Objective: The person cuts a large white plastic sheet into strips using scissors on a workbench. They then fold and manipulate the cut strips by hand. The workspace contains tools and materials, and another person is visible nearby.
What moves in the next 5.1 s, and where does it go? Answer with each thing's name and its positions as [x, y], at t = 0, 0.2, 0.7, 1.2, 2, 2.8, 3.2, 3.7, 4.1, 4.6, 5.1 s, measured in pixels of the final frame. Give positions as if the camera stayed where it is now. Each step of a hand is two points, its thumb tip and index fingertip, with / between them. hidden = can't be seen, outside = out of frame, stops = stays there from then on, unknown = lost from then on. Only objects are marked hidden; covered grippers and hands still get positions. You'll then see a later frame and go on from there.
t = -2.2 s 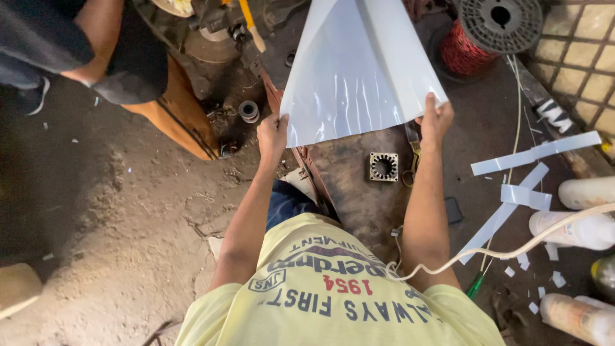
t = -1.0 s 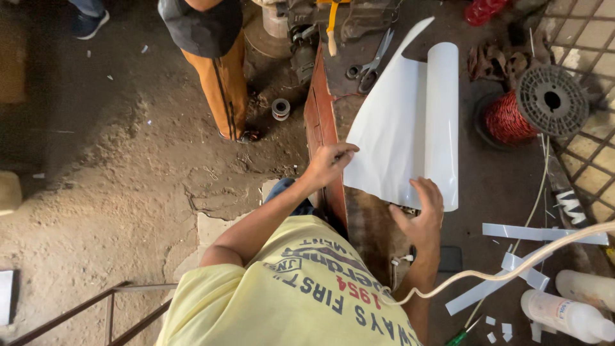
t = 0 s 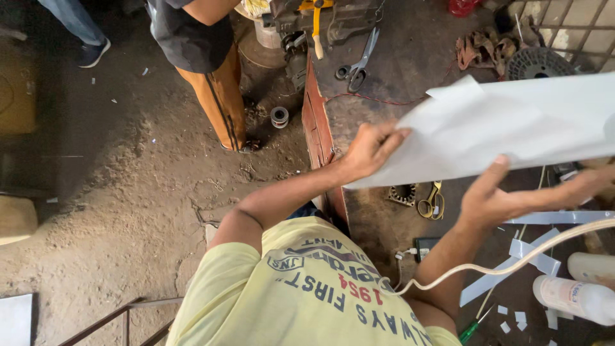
large white plastic sheet: [500, 125] [456, 96] [406, 122] [410, 121] [406, 130] [404, 108] stops
left hand: [402, 135]/[408, 134] [350, 103]/[358, 110] [326, 119]/[329, 129] [357, 166]/[358, 165] [334, 172]/[330, 180] [353, 200]/[352, 185] [348, 195]/[343, 194] [346, 198]/[348, 192] [346, 193]/[349, 183] [352, 188]/[353, 186] [352, 194]/[350, 187]
right hand: [499, 164]/[577, 170] [393, 157]/[437, 133] [363, 202]/[381, 167] [379, 172]/[391, 157] [360, 197]/[371, 182] [339, 202]/[340, 198] [344, 199]/[348, 198] [348, 198]/[357, 194] [351, 193]/[361, 194] [356, 194]/[364, 192] [356, 196]/[354, 191]

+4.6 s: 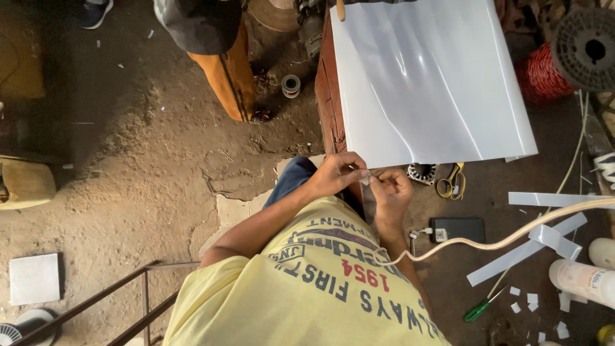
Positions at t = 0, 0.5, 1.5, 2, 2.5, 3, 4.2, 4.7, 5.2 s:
large white plastic sheet: [428, 82] [428, 82] [428, 82] [428, 82] [428, 82] [387, 148] [384, 156] [380, 160] [377, 163]
gold-handled scissors: [454, 178] [454, 178] [454, 178] [446, 175] [445, 207] [383, 229] [363, 200] stops
small white plastic piece: [365, 179] [368, 176] [344, 191] [335, 172] [339, 170] [347, 173] stops
left hand: [366, 173]/[367, 171] [366, 180]/[364, 172] [341, 187]/[343, 185] [330, 171]/[331, 168] [335, 168]/[336, 166] [341, 171]/[343, 168] stops
right hand: [370, 179]/[380, 177] [370, 181]/[368, 175] [352, 199]/[348, 195] [431, 188]/[441, 179] [429, 220]/[432, 234] [386, 251]/[390, 258] [364, 226]/[363, 229] stops

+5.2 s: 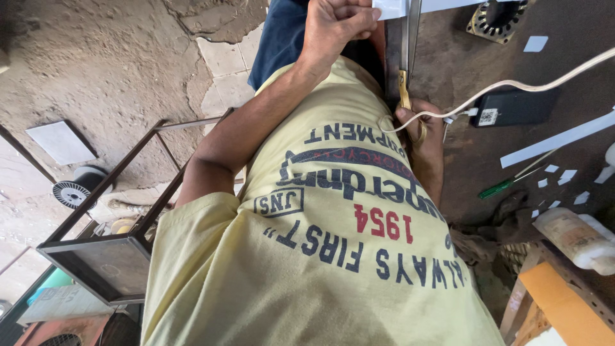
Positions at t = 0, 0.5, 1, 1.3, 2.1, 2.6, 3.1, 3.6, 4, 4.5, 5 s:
large white plastic sheet: [447, 4] [437, 5] [435, 10] [440, 13] [426, 17] [476, 16] outside stops
gold-handled scissors: [405, 73] [405, 71] [403, 71] [405, 71] [405, 72] [409, 75] [411, 69] [420, 77] [420, 77] [424, 73] [423, 71]
small white plastic piece: [390, 11] [391, 8] [391, 10] [392, 12] [393, 15] [397, 13] outside outside outside outside hidden
left hand: [374, 11]/[373, 13] [373, 8]/[371, 13] [377, 8]/[374, 15] [379, 8]/[377, 16] [381, 11]/[377, 24] [387, 12]/[381, 17] outside outside unknown

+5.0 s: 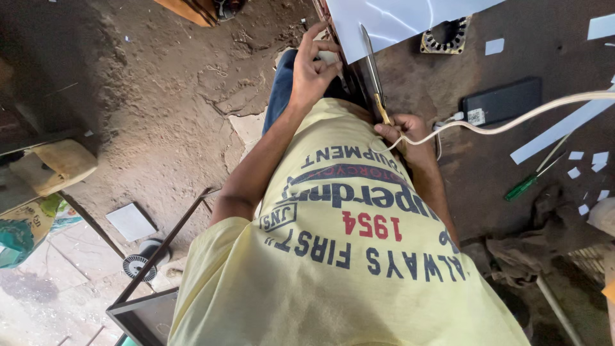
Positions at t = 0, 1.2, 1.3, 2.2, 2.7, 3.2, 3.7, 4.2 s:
large white plastic sheet: [399, 17] [382, 27] [380, 28] [394, 30] outside outside outside outside
small white plastic piece: hidden [349, 35] [348, 36] [347, 43] [349, 48] [353, 48] [308, 34] outside
left hand: [338, 64]/[327, 29] [344, 35]/[330, 37] [344, 35]/[332, 38] [344, 40]/[333, 45] [346, 42]/[333, 46] [350, 45]/[337, 48] [324, 53]/outside outside
right hand: [377, 127]/[383, 135] [379, 121]/[382, 135] [379, 120]/[382, 135] [378, 113]/[380, 128] [371, 118]/[380, 128] stops

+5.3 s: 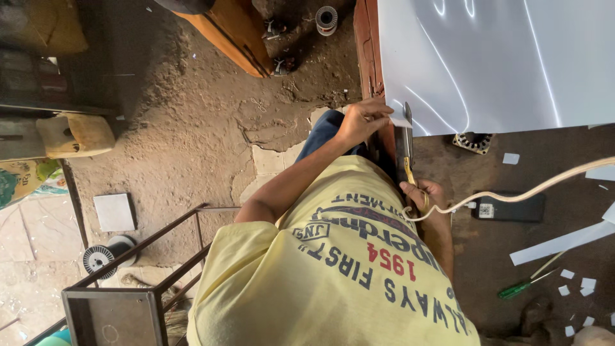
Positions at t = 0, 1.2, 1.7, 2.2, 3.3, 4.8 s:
large white plastic sheet: [500, 60] [481, 107] [477, 111] [478, 111] [454, 113] [482, 101]
gold-handled scissors: [406, 160] [406, 154] [404, 147] [403, 149] [408, 156] [398, 138]
small white plastic piece: [401, 120] [398, 107] [394, 108] [395, 110] [392, 97] [386, 108]
left hand: [389, 121]/[393, 110] [396, 101]/[386, 98] [391, 103]/[383, 102] [392, 104]/[383, 104] [387, 89]/[378, 97] [380, 102]/[375, 85]
right hand: [403, 183]/[408, 195] [409, 172]/[402, 188] [404, 166]/[402, 183] [395, 172]/[400, 183] [401, 177]/[408, 188] [393, 159]/[401, 171]

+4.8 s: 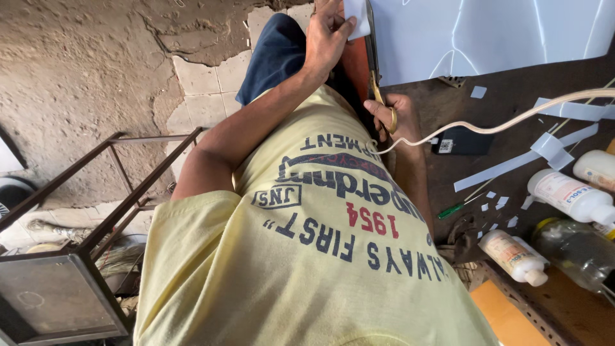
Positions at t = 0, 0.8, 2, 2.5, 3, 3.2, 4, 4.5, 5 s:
large white plastic sheet: [480, 35] [485, 27] [474, 31] [474, 32] [475, 30] [479, 26] [476, 26] [486, 18] [490, 22]
gold-handled scissors: [374, 75] [370, 66] [364, 62] [365, 66] [366, 68] [366, 68] [372, 74] [371, 66] [367, 55]
small white plastic piece: [359, 29] [359, 32] [353, 41] [355, 42] [358, 50] [359, 54] [362, 68] hidden hidden
left hand: [353, 20]/outside [353, 24]/outside [342, 24]/[342, 23] [345, 25]/[343, 29] [343, 4]/[341, 12] outside/[344, 7] [352, 73]/[351, 68] outside outside/[348, 7]
right hand: [367, 103]/[374, 116] [361, 92]/[371, 106] [378, 76]/[367, 96] [362, 86]/[365, 99] [358, 93]/[366, 104] [360, 94]/[366, 106] [365, 97]/[371, 107] [367, 98]/[374, 109] [372, 73]/[366, 90]

